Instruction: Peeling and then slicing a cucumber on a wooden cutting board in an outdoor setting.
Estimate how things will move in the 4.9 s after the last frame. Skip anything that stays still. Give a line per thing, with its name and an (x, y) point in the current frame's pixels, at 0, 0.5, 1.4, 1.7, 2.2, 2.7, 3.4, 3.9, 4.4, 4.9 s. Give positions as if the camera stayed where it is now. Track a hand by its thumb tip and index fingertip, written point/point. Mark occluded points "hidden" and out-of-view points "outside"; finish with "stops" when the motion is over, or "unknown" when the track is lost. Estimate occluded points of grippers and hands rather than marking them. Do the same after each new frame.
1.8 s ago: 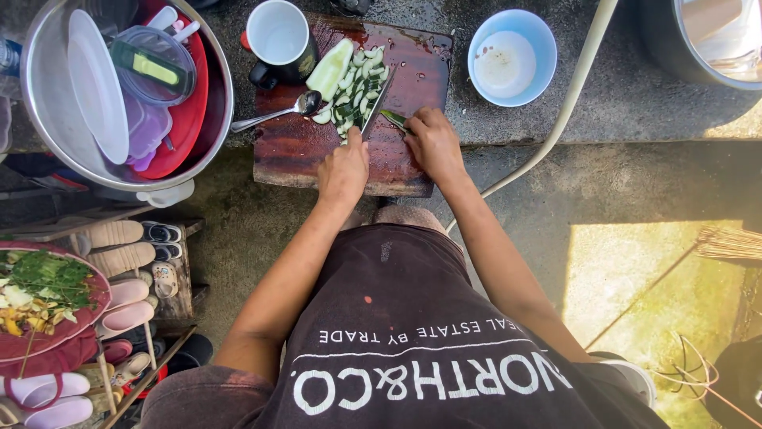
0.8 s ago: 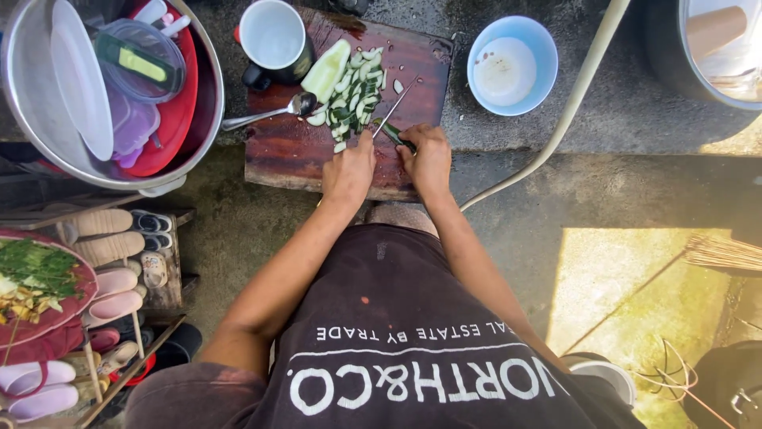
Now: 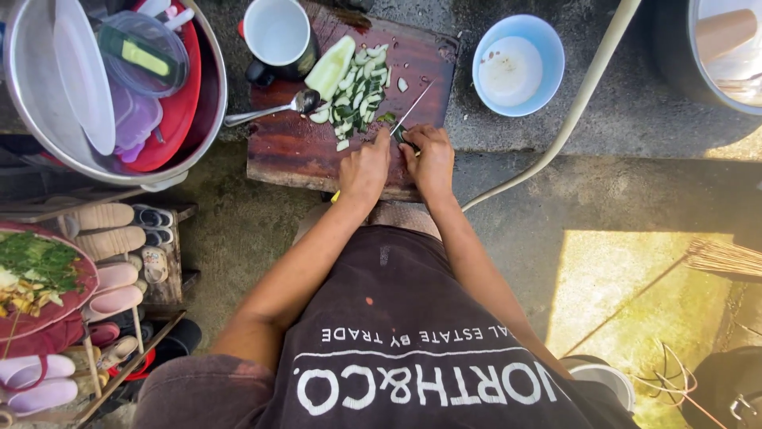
kitchen knife: (405, 116) (389, 120) (407, 110) (406, 111) (408, 120) (415, 121) (413, 130) (392, 115) (395, 118) (392, 110)
narrow cucumber piece: (401, 135) (395, 129) (406, 135) (402, 136) (403, 141) (406, 140) (411, 140) (401, 128) (395, 132) (387, 127)
left hand: (384, 145)/(379, 139) (377, 149)/(370, 133) (390, 140)/(384, 130) (389, 146)/(383, 137) (392, 153)/(385, 146) (394, 156)/(388, 148) (394, 163)/(387, 157) (379, 148)/(371, 137) (376, 154)/(368, 144) (378, 142)/(371, 135)
right hand: (401, 147)/(405, 136) (401, 138)/(402, 130) (405, 146)/(406, 135) (407, 149)/(411, 139) (405, 148)/(413, 142) (408, 151)/(414, 146) (412, 151)/(416, 148) (398, 137)/(403, 130) (395, 135)/(401, 131) (387, 134)/(391, 130)

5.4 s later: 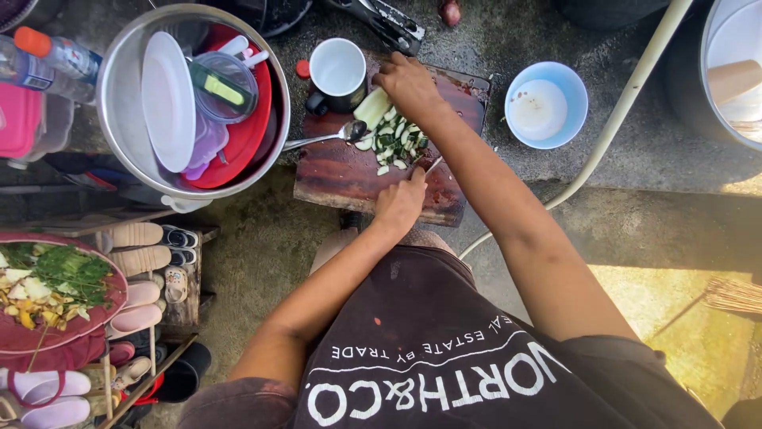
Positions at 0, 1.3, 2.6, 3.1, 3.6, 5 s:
kitchen knife: (431, 168) (454, 125) (420, 150) (417, 140) (435, 141) (447, 141)
cucumber half: (374, 105) (446, 152) (448, 153) (442, 160) stops
left hand: (426, 183)/(417, 179) (436, 156)/(428, 143) (414, 175)/(403, 168) (409, 171)/(400, 160) (420, 169)/(410, 165) (434, 168)/(425, 163)
right hand: (392, 90)/(378, 80) (433, 182)/(445, 155) (431, 173)/(447, 149) (438, 171)/(451, 158) (444, 165)/(450, 151) (445, 165)/(452, 150)

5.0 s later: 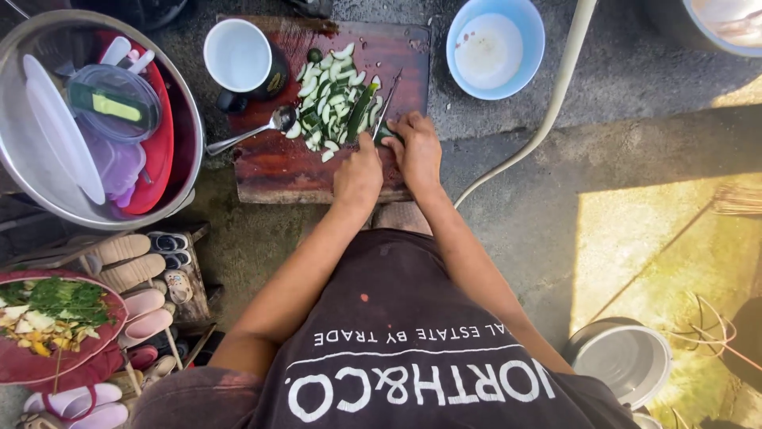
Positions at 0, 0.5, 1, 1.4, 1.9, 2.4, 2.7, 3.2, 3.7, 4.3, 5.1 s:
kitchen knife: (385, 110) (387, 105) (392, 103) (396, 99) (367, 105) (371, 111) (375, 103) (380, 103) (378, 114) (382, 102) (388, 107)
left hand: (376, 144)/(366, 139) (374, 141)/(368, 136) (383, 138)/(372, 134) (385, 142)/(374, 137) (364, 138)/(351, 133) (367, 144)/(354, 137) (368, 139)/(357, 132) (370, 146)/(357, 132) (374, 146)/(362, 139) (374, 146)/(365, 143) (376, 154)/(373, 149)
right hand: (386, 138)/(391, 120) (397, 139)/(394, 117) (395, 138)/(401, 122) (395, 141)/(400, 126) (398, 153)/(396, 137) (382, 147)/(381, 131) (382, 144)/(381, 129) (384, 144)/(387, 137) (388, 143)/(387, 130) (390, 146)/(391, 138) (400, 144)/(398, 134)

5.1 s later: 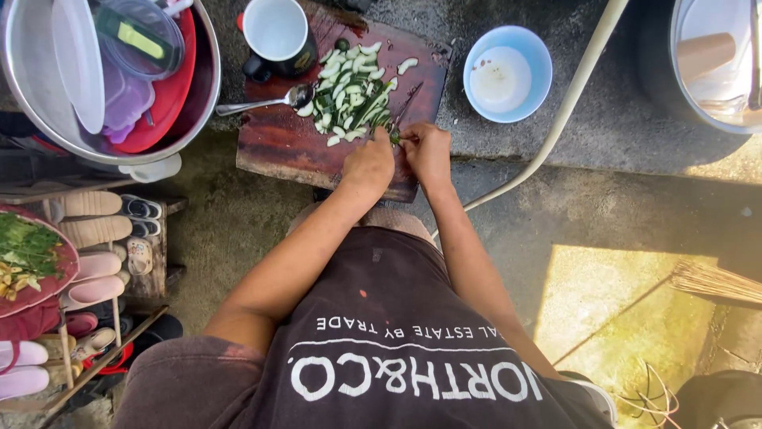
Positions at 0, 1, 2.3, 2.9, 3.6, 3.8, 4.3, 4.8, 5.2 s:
kitchen knife: (404, 110) (410, 112) (361, 105) (372, 106) (382, 103) (382, 109) (389, 106) (395, 103) (393, 114)
long dark green cucumber strip: (376, 105) (376, 105) (389, 135) (379, 131) (381, 133) (382, 134) stops
left hand: (383, 151)/(380, 147) (393, 147)/(387, 144) (351, 135)/(341, 133) (354, 141)/(348, 136) (370, 135)/(359, 131) (371, 138)/(358, 134) (376, 140)/(363, 136) (380, 141)/(365, 134) (384, 144)/(372, 134)
right hand: (407, 146)/(408, 137) (410, 143)/(408, 139) (413, 148)/(411, 143) (392, 147)/(390, 140) (394, 141)/(393, 139) (394, 140)/(393, 137) (396, 144)/(392, 140) (396, 148)/(394, 137) (403, 143)/(398, 132)

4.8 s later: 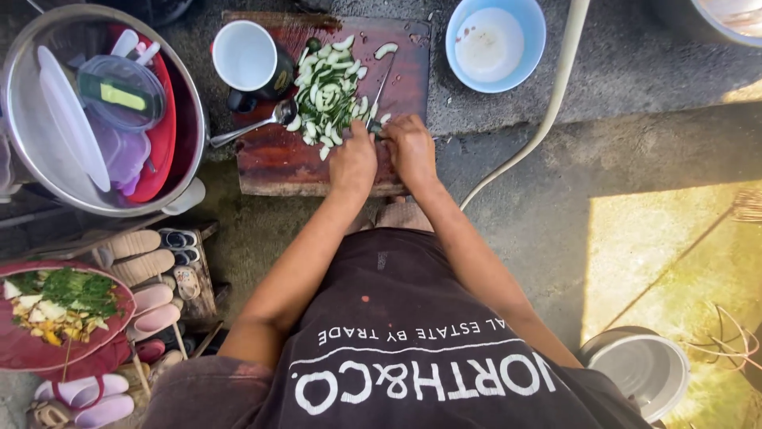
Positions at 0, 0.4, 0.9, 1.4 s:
kitchen knife: (379, 95) (378, 107) (384, 110) (390, 100)
right hand: (388, 142)/(382, 132) (394, 136)/(387, 125) (397, 140)/(394, 128) (401, 128)/(399, 124)

